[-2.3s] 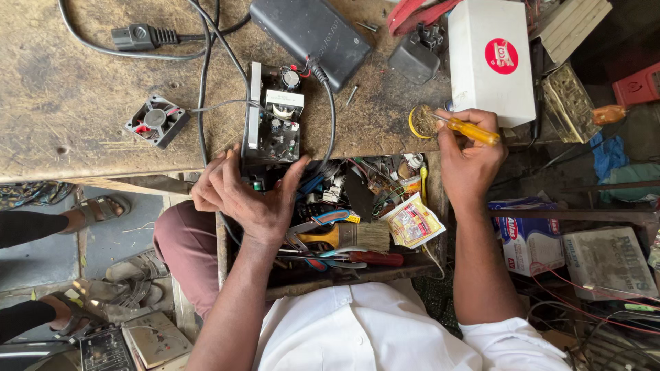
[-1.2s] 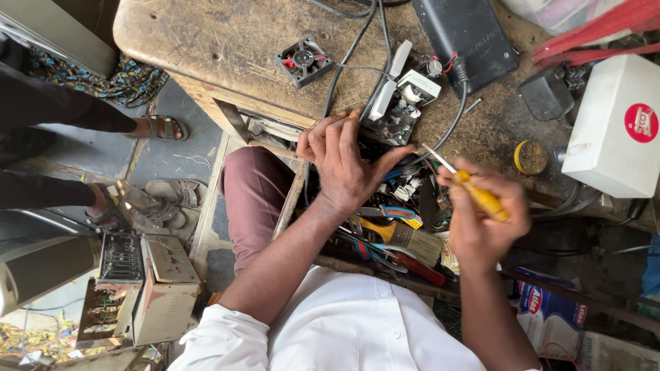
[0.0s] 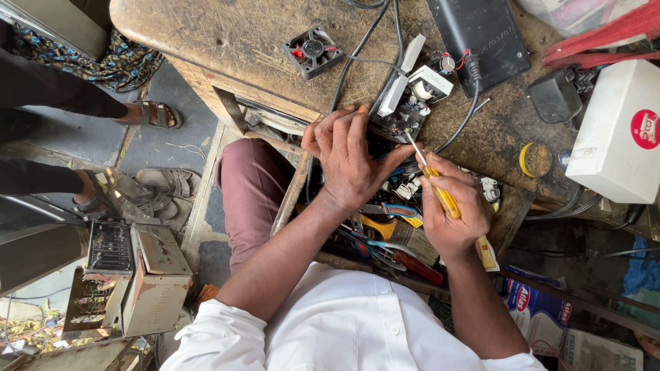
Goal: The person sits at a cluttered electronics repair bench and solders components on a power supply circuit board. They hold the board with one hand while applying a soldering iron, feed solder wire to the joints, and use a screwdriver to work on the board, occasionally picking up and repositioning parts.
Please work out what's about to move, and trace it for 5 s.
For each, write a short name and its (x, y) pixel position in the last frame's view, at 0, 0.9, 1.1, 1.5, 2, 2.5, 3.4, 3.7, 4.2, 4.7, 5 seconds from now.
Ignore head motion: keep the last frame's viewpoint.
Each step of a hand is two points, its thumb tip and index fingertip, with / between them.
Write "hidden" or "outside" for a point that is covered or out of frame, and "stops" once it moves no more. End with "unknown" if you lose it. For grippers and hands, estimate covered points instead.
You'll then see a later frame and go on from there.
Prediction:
yellow-handled screwdriver: (437, 183) (441, 182) (437, 182) (437, 184) (468, 192) (462, 192) (440, 168) (440, 171) (439, 168) (447, 164) (492, 164)
left hand: (412, 148)/(364, 105) (413, 147)/(364, 105) (412, 147)/(364, 105) (411, 149)/(363, 104) (398, 140)/(383, 120) (397, 134)/(386, 126) stops
right hand: (422, 178)/(438, 175) (427, 176)/(442, 173) (424, 178)/(439, 176) (424, 181)/(439, 178) (455, 190)/(474, 187) (449, 190)/(466, 185) (427, 167)/(442, 162) (428, 168)/(443, 165) (428, 167)/(442, 163) (437, 164)/(450, 157) (483, 164)/(518, 155)

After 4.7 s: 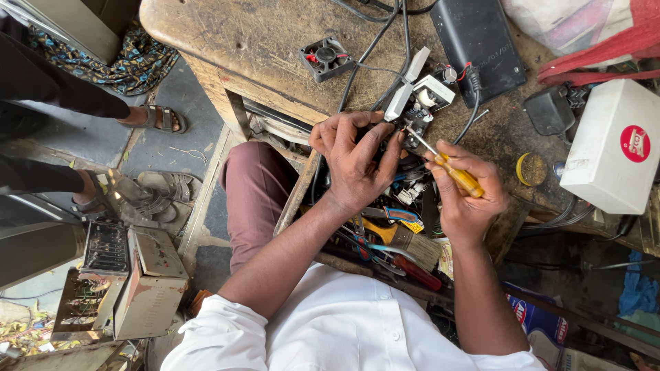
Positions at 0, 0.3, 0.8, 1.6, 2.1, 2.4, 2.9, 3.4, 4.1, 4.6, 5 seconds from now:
yellow-handled screwdriver: (449, 167) (491, 168) (622, 193) (599, 187) (585, 184) (581, 179) (582, 179) (594, 183) (481, 170) (460, 154) (460, 151)
right hand: (439, 166)/(451, 160) (482, 168)/(516, 159) (631, 196)/(641, 202) (572, 177)/(598, 177) (560, 177)/(582, 176) (560, 172)/(583, 170) (557, 171)/(577, 174) (566, 176)/(591, 181) (471, 170)/(489, 160) (449, 154)/(462, 145) (450, 151)/(463, 141)

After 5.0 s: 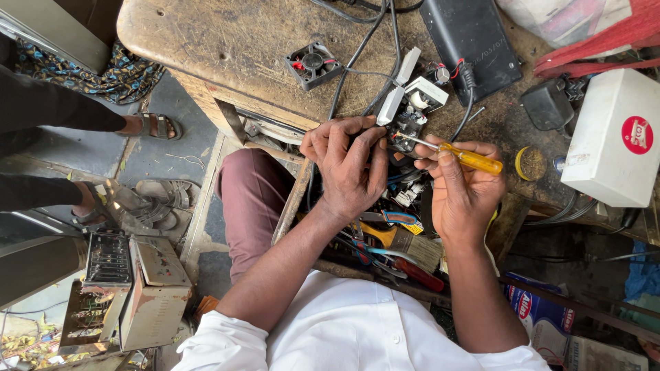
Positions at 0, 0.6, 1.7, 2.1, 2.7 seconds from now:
yellow-handled screwdriver: (456, 155) (437, 179) (454, 167) (455, 171) (488, 208)
power supply circuit board: (412, 102) (413, 102) (414, 101) (414, 102) (397, 132)
right hand: (445, 154)/(458, 144) (422, 178)/(437, 176) (440, 168)/(455, 163) (441, 170)/(455, 164) (479, 215)/(494, 218)

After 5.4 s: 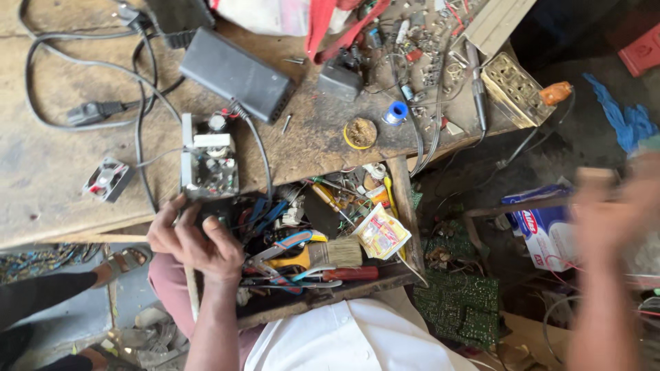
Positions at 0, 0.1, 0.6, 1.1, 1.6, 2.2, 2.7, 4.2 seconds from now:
small blue solder wire spool: (396, 112) (396, 112) (399, 126) (324, 231) (319, 243) (303, 247) (255, 261) hidden
left hand: (211, 216)/(197, 204) (217, 222)/(197, 207) (259, 260)/(232, 240) (300, 244)/(311, 223) (291, 258)/(306, 242) (305, 258)/(309, 242) (258, 261)/(267, 253) (501, 37)/(500, 40)
right hand: (540, 172)/(571, 152) (489, 162)/(512, 140) (386, 148)/(390, 128) (313, 256)/(313, 249) (316, 249)/(307, 230) (333, 248)/(331, 246) (523, 136)/(566, 114) (527, 127)/(604, 82)

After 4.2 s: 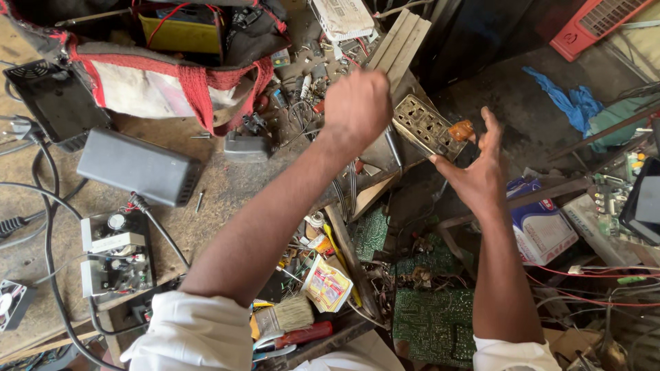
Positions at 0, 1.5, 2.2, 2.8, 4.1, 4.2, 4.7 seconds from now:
small blue solder wire spool: hidden (192, 349) (189, 319) (173, 310) (183, 303) (184, 302) (185, 294)
soldering iron: (392, 142) (392, 132) (388, 237) (342, 233) (331, 235) (331, 236) (338, 231)
worn brass-coloured socket box: (428, 127) (402, 140) stops
left hand: (376, 89)/(377, 91) (190, 354)/(201, 337) (192, 320)/(188, 320) (170, 306)/(157, 303) (182, 300)/(171, 295) (184, 300)/(172, 295) (185, 291)/(171, 286)
right hand: (436, 158)/(489, 107) (401, 165)/(405, 150) (414, 251)/(405, 243) (354, 241)/(343, 232) (342, 239)/(332, 232) (342, 240)/(332, 233) (351, 236)/(341, 231)

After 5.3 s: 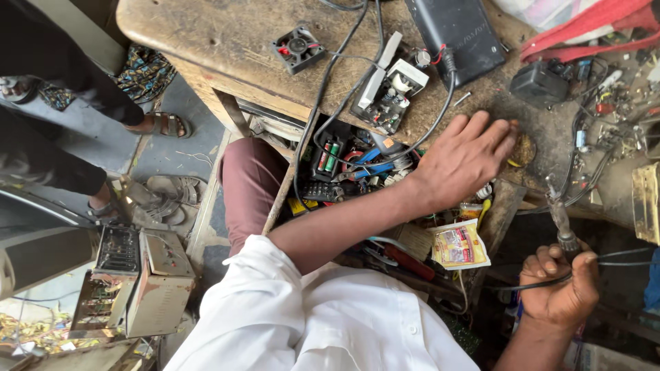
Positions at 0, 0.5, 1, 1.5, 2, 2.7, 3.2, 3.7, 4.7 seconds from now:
power supply circuit board: (391, 86) (391, 86) (391, 86) (393, 88) (394, 88) (413, 72) stops
small blue solder wire spool: (466, 151) (484, 140) stops
soldering iron: (566, 237) (563, 224) (510, 220) (456, 203) (482, 210) (502, 198) (499, 193) stops
left hand: (492, 156)/(514, 121) (392, 147)/(348, 120) (360, 138)/(325, 107) (384, 140)/(346, 103) (401, 138)/(338, 113) (427, 126)/(354, 95) (426, 129)/(356, 98) stops
right hand: (590, 263)/(572, 257) (586, 252)/(591, 250) (522, 241)/(542, 242) (464, 223)/(478, 224) (488, 227)/(506, 233) (506, 217)/(532, 220) (504, 213)/(529, 215) (501, 210)/(526, 212) (508, 208)/(535, 205)

